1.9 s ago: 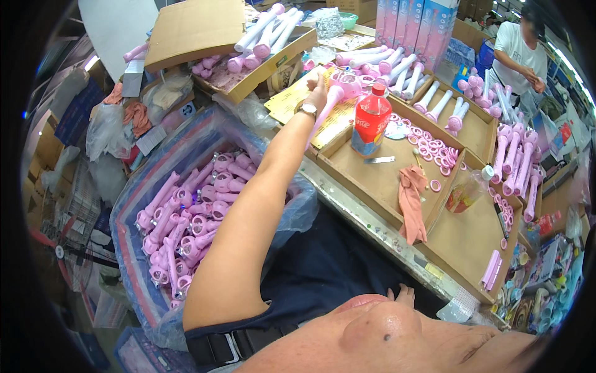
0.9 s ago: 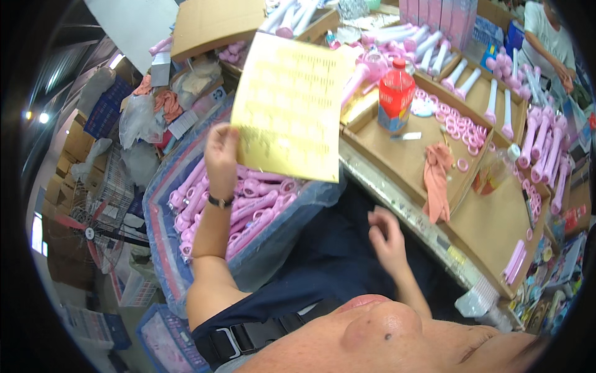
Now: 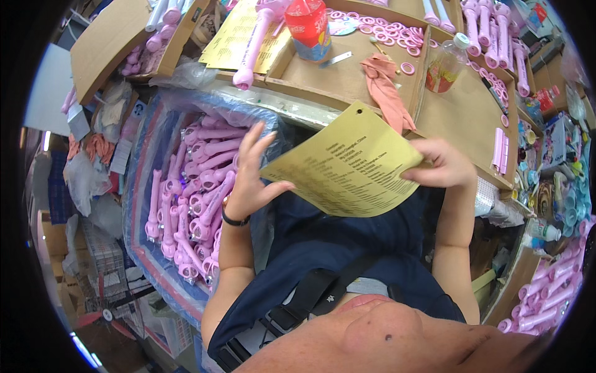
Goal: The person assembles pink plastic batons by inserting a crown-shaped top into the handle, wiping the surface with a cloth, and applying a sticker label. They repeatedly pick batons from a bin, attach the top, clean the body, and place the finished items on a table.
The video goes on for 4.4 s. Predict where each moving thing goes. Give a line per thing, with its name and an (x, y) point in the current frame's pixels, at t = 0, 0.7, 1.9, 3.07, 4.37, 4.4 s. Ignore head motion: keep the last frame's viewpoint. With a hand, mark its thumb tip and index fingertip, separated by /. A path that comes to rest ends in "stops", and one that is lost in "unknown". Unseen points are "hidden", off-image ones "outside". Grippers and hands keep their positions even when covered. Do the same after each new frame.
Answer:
yellow label sheet: (346, 166) (334, 127) (330, 127) (437, 145) (451, 114) (451, 114)
clear bottle with white cap: (447, 64) (447, 64) (447, 64) (447, 64) (514, 115) (513, 112)
left hand: (290, 182)/(276, 144) (300, 157)/(271, 124) (356, 177)/(366, 161) (415, 94)/(403, 96) (443, 133)/(450, 97) (443, 133)/(450, 97)
right hand: (406, 176)/(394, 161) (391, 155)/(396, 129) (375, 185)/(377, 172) (453, 71)/(478, 52) (515, 121)/(534, 114) (514, 118)/(533, 111)

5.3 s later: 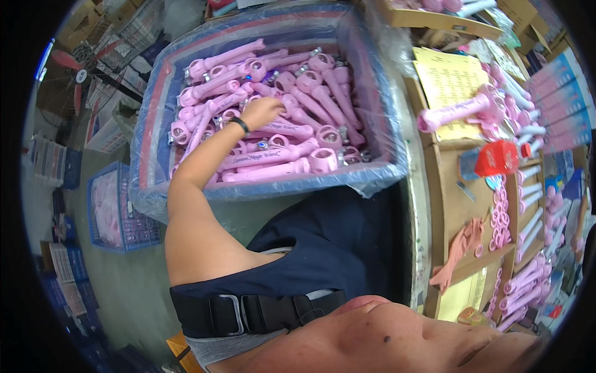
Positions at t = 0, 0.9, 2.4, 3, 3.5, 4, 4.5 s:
pink crown-topped baton: hidden (219, 80) (283, 116) stops
pink crown-topped baton: hidden hidden (231, 57) (282, 120) (312, 118) stops
pink crown-topped baton: hidden hidden hidden (228, 54) (228, 54) (226, 59) (255, 58)
left hand: (279, 112)/(280, 108) (229, 84)/(235, 75) (261, 67)/(259, 55) (288, 108)/(307, 118) (303, 94)/(309, 103) (235, 63)/(233, 51) (253, 70)/(257, 57)
right hand: (465, 327)/(475, 333) (458, 267)/(463, 261) (340, 168)/(345, 167) (340, 164)/(344, 164) (341, 167)/(344, 166) stops

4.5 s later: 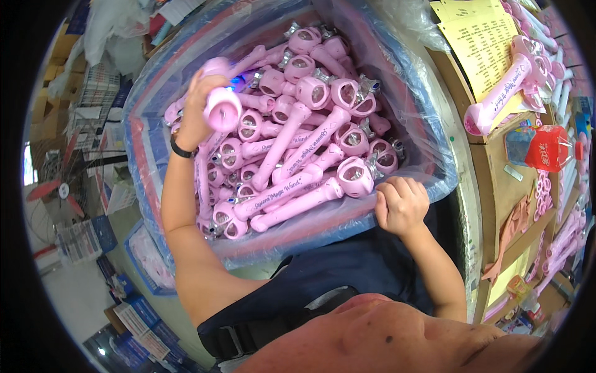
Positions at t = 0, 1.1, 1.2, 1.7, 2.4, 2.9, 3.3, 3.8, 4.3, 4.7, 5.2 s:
pink crown-topped baton: (220, 93) (325, 153) stops
pink crown-topped baton: hidden (195, 89) (197, 88) (194, 66) (335, 179) (327, 180) (330, 179) (332, 185) (340, 180) (336, 171) (311, 96)
pink crown-topped baton: hidden hidden hidden hidden hidden hidden (192, 83) (272, 108) (303, 120) (287, 125) (287, 125)
left hand: (226, 99)/(222, 84) (234, 78)/(229, 73) (228, 79)/(224, 74) (208, 74)/(202, 67) (304, 165)/(328, 172) (252, 97)/(256, 87) (205, 80)/(198, 74) (203, 137)/(224, 128) (261, 143)/(280, 143) (319, 184)/(318, 162) (300, 134)/(289, 105)
right hand: (379, 193)/(383, 188) (382, 194)/(384, 189) (382, 194)/(384, 190) (379, 191)/(384, 190) (379, 185)/(393, 166) (379, 180)/(387, 164) (379, 182)/(387, 167) (377, 183)/(386, 168) (377, 184)/(384, 174) (378, 185)/(384, 177) (387, 188)/(397, 181)

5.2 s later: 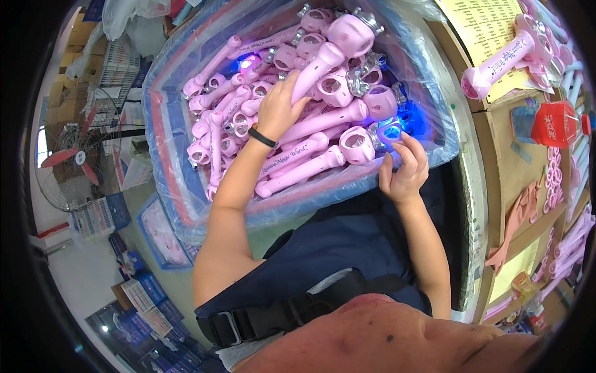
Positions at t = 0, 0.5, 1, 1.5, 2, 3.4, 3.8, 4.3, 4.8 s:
pink crown-topped baton: (319, 67) (303, 55) stops
pink crown-topped baton: (313, 167) (322, 161) (265, 129) (273, 138) (289, 143) (313, 154) (342, 156) (323, 166) (323, 166)
left hand: (307, 102)/(297, 74) (338, 166)/(347, 135) (272, 152)/(250, 110) (273, 160)/(249, 122) (285, 164)/(278, 122) (310, 170)/(310, 127) (353, 167)/(361, 131) (240, 88)/(238, 82) (226, 67)/(236, 74)
right hand: (388, 153)/(396, 144) (393, 156)/(398, 154) (383, 140)/(380, 133) (369, 152)/(367, 146) (374, 152)/(365, 144) (412, 127)/(412, 115) (419, 141)/(416, 133) (421, 133)/(419, 126) (420, 129)/(419, 123)

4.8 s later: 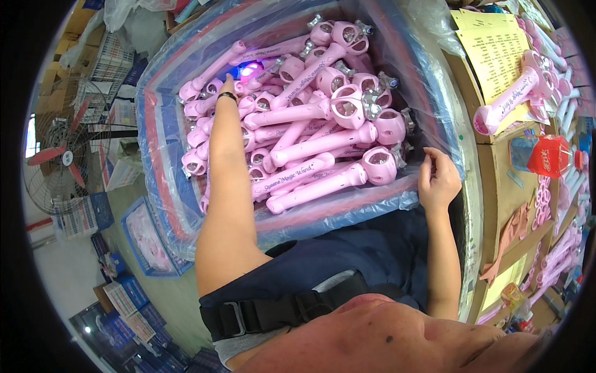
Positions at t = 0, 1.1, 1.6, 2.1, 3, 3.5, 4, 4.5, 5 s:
pink crown-topped baton: (216, 101) (348, 168) stops
pink crown-topped baton: hidden hidden hidden (265, 89) (185, 100) (320, 136) (322, 144) stops
left hand: (226, 73)/(234, 80) (293, 194)/(295, 171) (257, 82)/(253, 78) (267, 76)/(264, 73) (145, 113)/(161, 101) (272, 146)/(296, 149) (266, 82)/(265, 90) (278, 80)/(276, 69) (267, 79)/(263, 69)
right hand: (429, 157)/(429, 151) (427, 155)/(444, 143) (431, 159)/(440, 147) (432, 166)/(437, 153) (425, 159)/(429, 150) (424, 157)/(428, 150) (429, 160)/(431, 153) (433, 167)/(432, 161) (432, 165)/(431, 158)

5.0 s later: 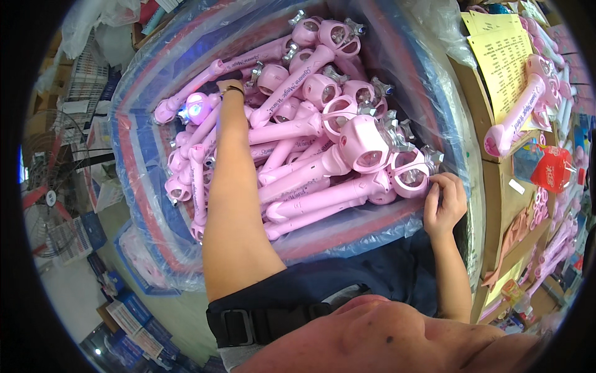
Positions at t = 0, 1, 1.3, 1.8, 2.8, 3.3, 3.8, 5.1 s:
salmon-colored cloth: (508, 242) (508, 242) (508, 242) (508, 242) (508, 242) (508, 242) (526, 246) (533, 253)
pink crown-topped baton: (222, 96) (333, 219) (462, 238) (462, 268) (488, 244) (484, 244) (485, 241) (522, 276)
left hand: (247, 87)/(242, 75) (310, 242)/(282, 187) (467, 264)/(480, 213) (438, 226)/(455, 238) (457, 281)/(470, 246) (446, 289)/(455, 263) (446, 286)/(455, 258) (486, 265)/(492, 251)
right hand: (437, 185)/(436, 178) (424, 260)/(460, 215) (476, 289)/(483, 249) (507, 298)/(507, 277) unknown

